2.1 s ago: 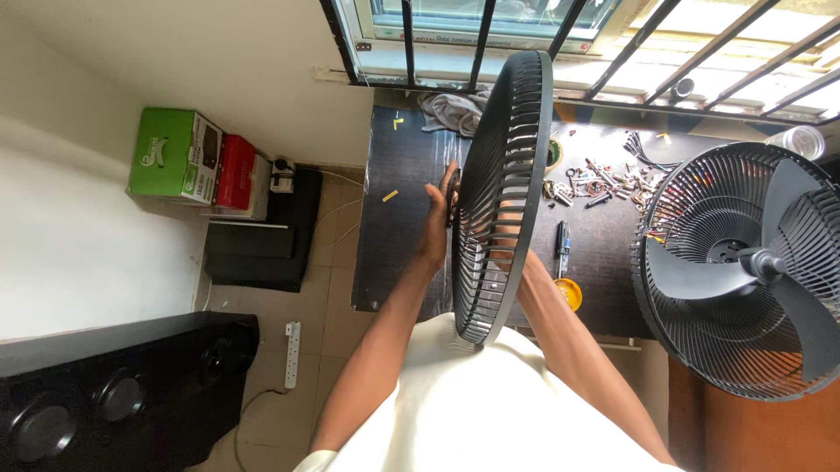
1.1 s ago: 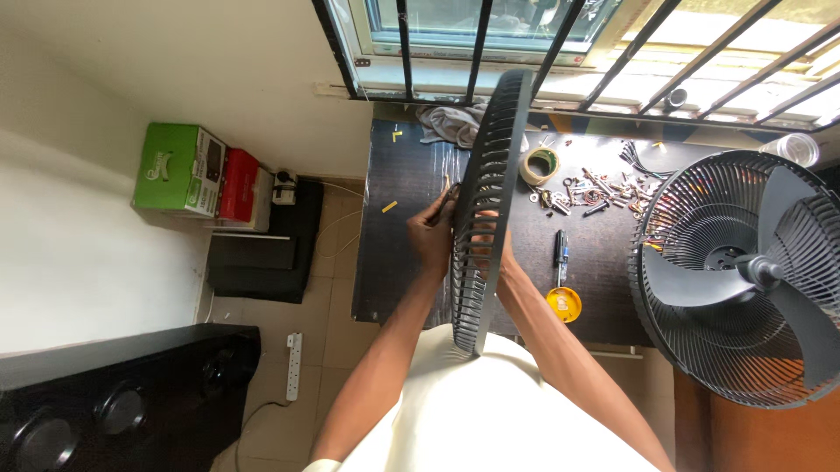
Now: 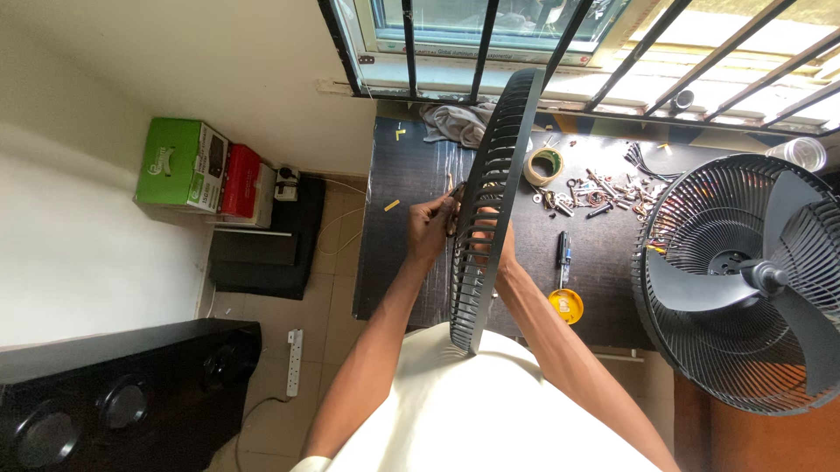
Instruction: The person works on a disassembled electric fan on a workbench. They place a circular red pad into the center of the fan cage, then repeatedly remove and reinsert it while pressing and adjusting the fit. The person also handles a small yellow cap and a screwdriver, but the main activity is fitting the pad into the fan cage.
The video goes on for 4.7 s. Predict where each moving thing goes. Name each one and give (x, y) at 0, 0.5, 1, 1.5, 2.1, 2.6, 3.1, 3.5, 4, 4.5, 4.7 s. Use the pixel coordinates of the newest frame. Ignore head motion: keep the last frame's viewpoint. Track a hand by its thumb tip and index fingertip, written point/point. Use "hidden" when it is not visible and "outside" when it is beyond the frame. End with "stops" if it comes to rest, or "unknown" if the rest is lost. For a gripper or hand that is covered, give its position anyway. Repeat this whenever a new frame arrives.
black front fan grille: (490, 212) (507, 209) (472, 234) (480, 244) (476, 235) stops
round red center cap with black rim: (455, 210) (460, 198) (453, 203) (451, 238) (465, 246) (493, 251) (498, 252) (481, 261) (480, 264) (487, 254) (482, 250)
left hand: (453, 198)/(464, 202) (461, 203)/(457, 182) (473, 210)/(470, 196) (429, 236)/(436, 235) (441, 245)/(453, 241) (471, 247)/(474, 241) (480, 248)/(481, 244) (490, 245)/(489, 239) (488, 249)/(489, 241) (484, 255)/(485, 252) (480, 252)/(481, 248)
right hand: (480, 210)/(471, 211) (495, 214)/(486, 216) (515, 228)/(498, 232) (566, 265)/(544, 269) (547, 249)/(554, 243) (505, 255)/(508, 249) (517, 247)/(516, 247) (507, 251)/(502, 246) (500, 261)/(498, 253) (510, 255)/(506, 247) (492, 265)/(492, 258)

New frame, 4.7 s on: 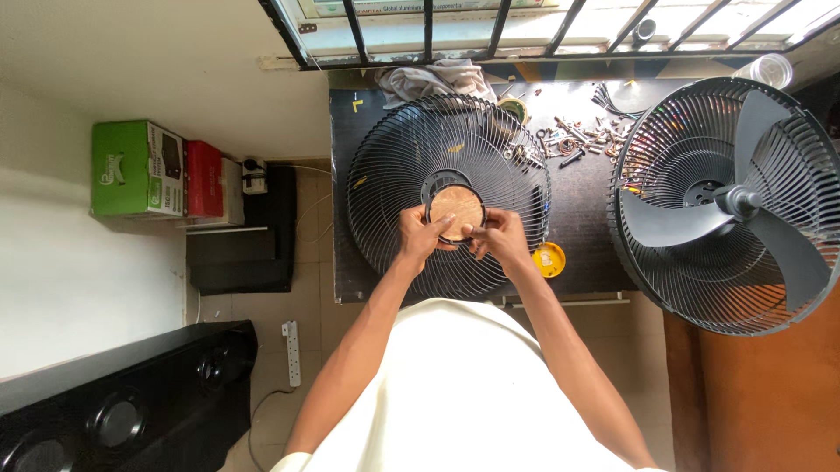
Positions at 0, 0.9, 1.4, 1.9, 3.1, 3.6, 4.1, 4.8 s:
black front fan grille: (448, 195) (448, 195) (441, 193) (410, 221) (429, 207) stops
round red center cap with black rim: (455, 214) (457, 232) (490, 240) (471, 237) (445, 229) (452, 222) (452, 219) (445, 217)
left hand: (453, 215)/(454, 212) (442, 222)/(438, 217) (459, 250)/(454, 199) (426, 263)/(426, 222) (419, 233)/(417, 224) (425, 224)/(425, 212) (433, 233)/(433, 231) (422, 212)/(425, 211)
right hand: (467, 227)/(466, 220) (470, 223)/(471, 214) (502, 234)/(505, 231) (482, 230)/(484, 226) (470, 228)/(466, 220) (470, 230)/(466, 231) (474, 224)/(472, 221) (470, 223)/(456, 220)

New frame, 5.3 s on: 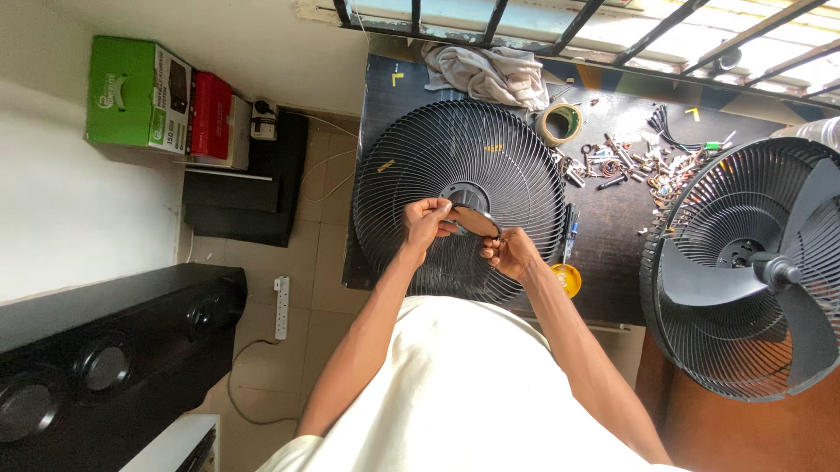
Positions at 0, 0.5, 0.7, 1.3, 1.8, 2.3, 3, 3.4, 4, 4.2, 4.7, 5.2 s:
round red center cap with black rim: (474, 220) (474, 206) (469, 214) (473, 227) (464, 201) (455, 207) stops
left hand: (448, 203)/(451, 207) (453, 211)/(453, 199) (448, 211)/(447, 196) (454, 235)/(450, 224) (425, 225)/(422, 209) (428, 231)/(425, 209) (436, 230)/(423, 212) (438, 231)/(426, 202) (440, 234)/(428, 202) (441, 235)/(427, 201) (442, 234)/(427, 201) (443, 231)/(429, 210)
right hand: (497, 237)/(488, 235) (494, 220)/(490, 218) (488, 227)/(484, 219) (497, 228)/(498, 217) (487, 196)/(491, 187) (471, 196)/(475, 183) (472, 194)/(471, 181) (471, 193)/(473, 182) (477, 202)/(473, 184) (479, 194)/(476, 183) (478, 193)/(477, 183) (473, 204)/(469, 186)

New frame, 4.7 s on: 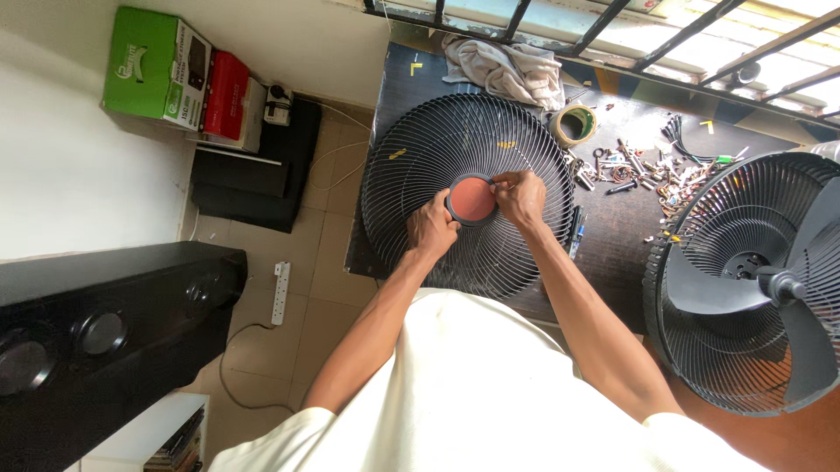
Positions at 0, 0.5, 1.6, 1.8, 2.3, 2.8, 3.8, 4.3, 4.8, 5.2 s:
left hand: (457, 225)/(445, 190) (458, 221)/(445, 199) (460, 227)/(445, 186) (462, 225)/(446, 185) (463, 226)/(454, 181) (460, 227)/(456, 184) (475, 227)/(472, 166) (482, 222)/(481, 164) (487, 216)/(485, 162) (487, 214)/(484, 161)
right hand: (496, 186)/(496, 176) (490, 196)/(488, 178) (495, 193)/(493, 178) (498, 187)/(495, 180) (494, 187)/(491, 182) (496, 191)/(489, 181) (503, 199)/(507, 198) (504, 205)/(503, 197) (503, 202)/(507, 199) (505, 195)/(511, 200)

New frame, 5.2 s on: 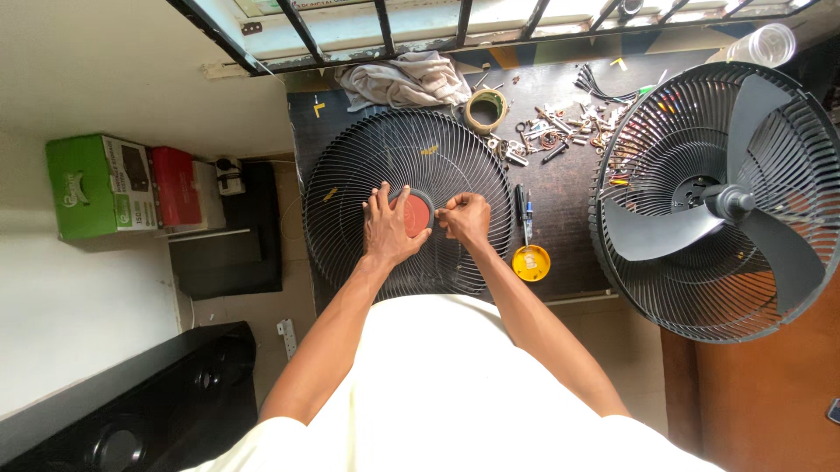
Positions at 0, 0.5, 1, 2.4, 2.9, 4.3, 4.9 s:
blue-handled screwdriver: (528, 216) (528, 216) (526, 214) (536, 212) (460, 225) (442, 217) (438, 216)
right hand: (437, 209)/(445, 211) (453, 204)/(456, 204) (530, 213)/(535, 212) (533, 205)/(534, 209) (450, 222)/(456, 222) (438, 215)/(445, 215) (431, 214)/(439, 217)

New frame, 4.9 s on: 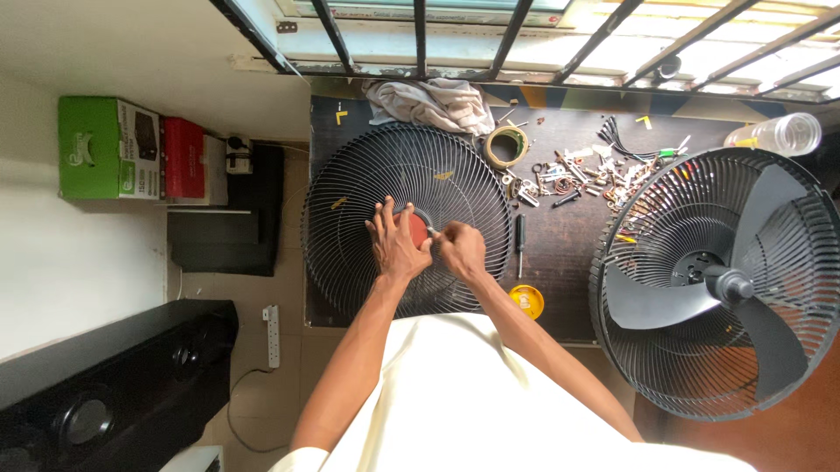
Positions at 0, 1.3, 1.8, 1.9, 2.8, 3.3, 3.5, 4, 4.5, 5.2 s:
black front fan grille: (408, 226) (408, 226) (408, 226) (408, 226) (408, 226) (408, 226) (408, 226) (413, 230) (419, 224) (424, 241)
blue-handled screwdriver: (441, 237) (442, 240) (438, 241) (435, 237) (425, 258) (535, 253) (534, 244) (540, 256) stops
left hand: (427, 242)/(408, 205) (431, 246)/(391, 195) (427, 243)/(389, 195) (425, 246)/(388, 197) (409, 258)/(390, 209) (409, 251)/(353, 214) (402, 253)/(347, 222) (337, 230)/(301, 226) (327, 217)/(290, 212) (227, 289)/(228, 251)
right hand: (434, 234)/(442, 238) (437, 239)/(441, 238) (435, 238)/(438, 234) (434, 233)/(438, 230) (430, 265)/(431, 253) (532, 251)/(535, 244) (537, 245)/(542, 234) (489, 224)/(517, 200) (499, 229)/(545, 208) (612, 262)/(594, 228)

